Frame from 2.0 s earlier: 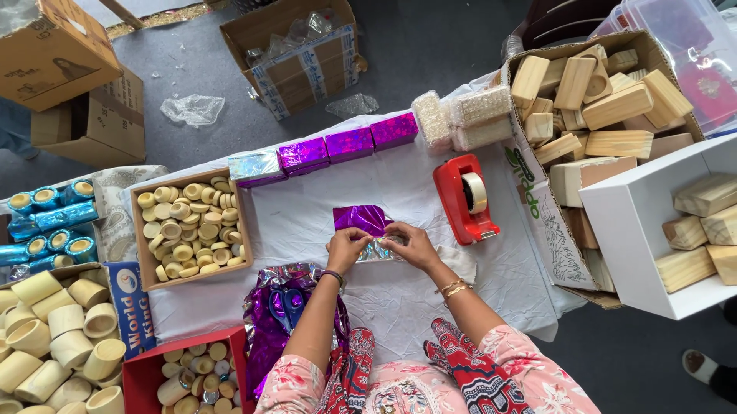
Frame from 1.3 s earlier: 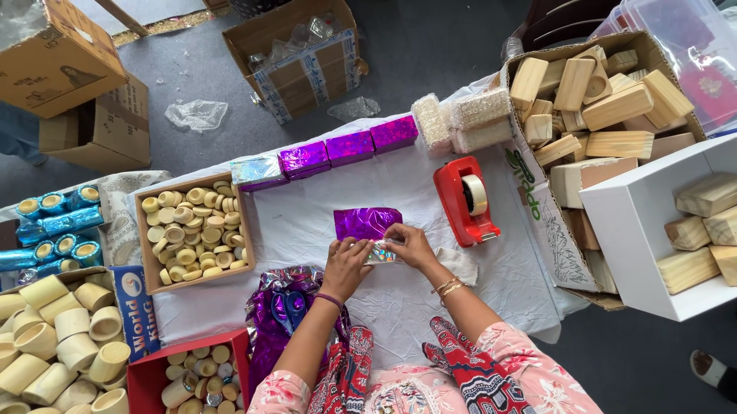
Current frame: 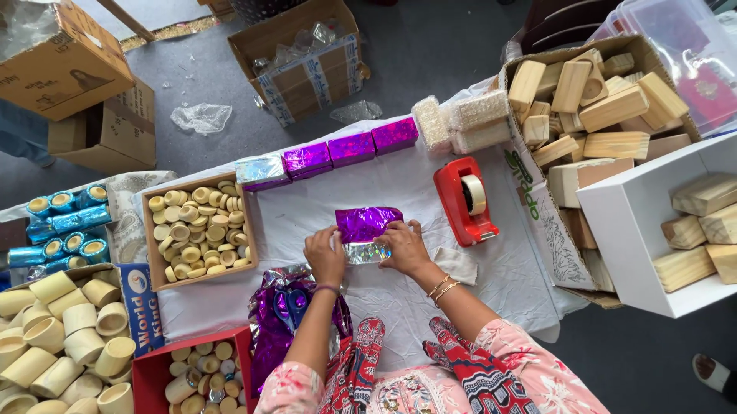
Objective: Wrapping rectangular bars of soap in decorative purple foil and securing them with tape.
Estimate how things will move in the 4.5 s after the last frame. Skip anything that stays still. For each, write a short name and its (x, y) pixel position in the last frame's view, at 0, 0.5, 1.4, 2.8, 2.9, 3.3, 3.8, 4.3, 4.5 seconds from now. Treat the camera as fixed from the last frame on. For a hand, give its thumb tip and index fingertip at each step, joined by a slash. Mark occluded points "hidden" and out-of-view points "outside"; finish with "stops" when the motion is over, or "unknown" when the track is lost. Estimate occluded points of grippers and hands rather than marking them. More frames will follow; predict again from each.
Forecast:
soap bar in purple and silver foil: (367, 236) (367, 237) (368, 238) (360, 259) (359, 258) (370, 250) (371, 250) (379, 249) (380, 248)
left hand: (339, 235)/(336, 228) (373, 270)/(364, 245) (372, 276)/(357, 241) (341, 278)/(345, 271) (343, 281)/(348, 272) (366, 272)/(368, 261) (373, 283)/(370, 263) (376, 262)/(372, 239) (376, 264)/(371, 242)
right hand: (382, 268)/(376, 242) (384, 269)/(376, 232) (384, 226)/(397, 202) (382, 268)/(368, 246) (377, 261)/(373, 252) (382, 262)/(376, 259) (383, 260)/(377, 257) (390, 260)/(389, 247) (418, 226)/(434, 214)

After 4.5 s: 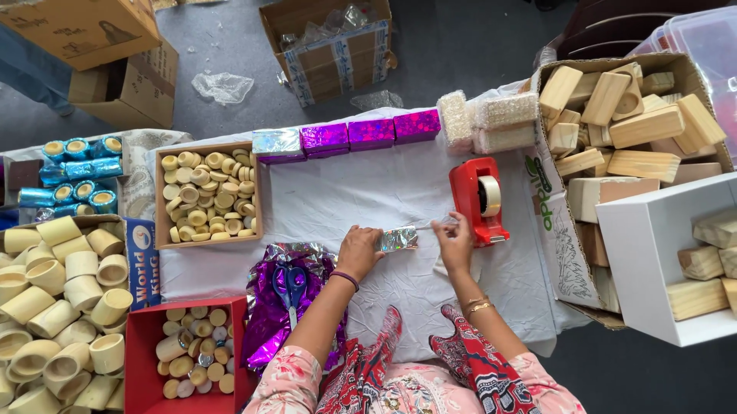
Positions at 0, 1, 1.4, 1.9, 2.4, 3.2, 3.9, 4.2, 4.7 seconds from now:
soap bar in purple and silver foil: (390, 240) (395, 239) (394, 239) (393, 237) (395, 239) (387, 225) stops
strip of clear tape: hidden (492, 223) (500, 219) (500, 242) (506, 250) (389, 242) (391, 240) hidden hidden
right hand: (432, 223)/(449, 213) (496, 228)/(497, 227) (508, 226)/(507, 223) (502, 243)/(527, 233) (501, 253)/(516, 250) (393, 238)/(394, 236) (393, 237)/(399, 237) (400, 260)/(390, 241) (405, 256)/(388, 235)

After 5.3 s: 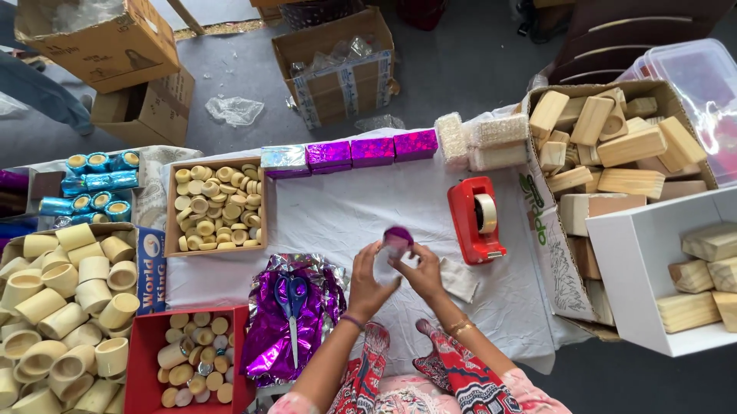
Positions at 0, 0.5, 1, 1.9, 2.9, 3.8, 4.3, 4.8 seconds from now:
soap bar in purple and silver foil: (394, 247) (378, 260) (388, 257) (386, 257) (387, 258) (387, 258) (393, 261) (392, 265)
left hand: (394, 272)/(375, 244) (380, 257)/(380, 249) (386, 252)/(387, 249) (364, 255)/(372, 237) (381, 260)/(380, 259) (386, 252)/(379, 255) (387, 261)/(388, 255) (388, 273)/(389, 265)

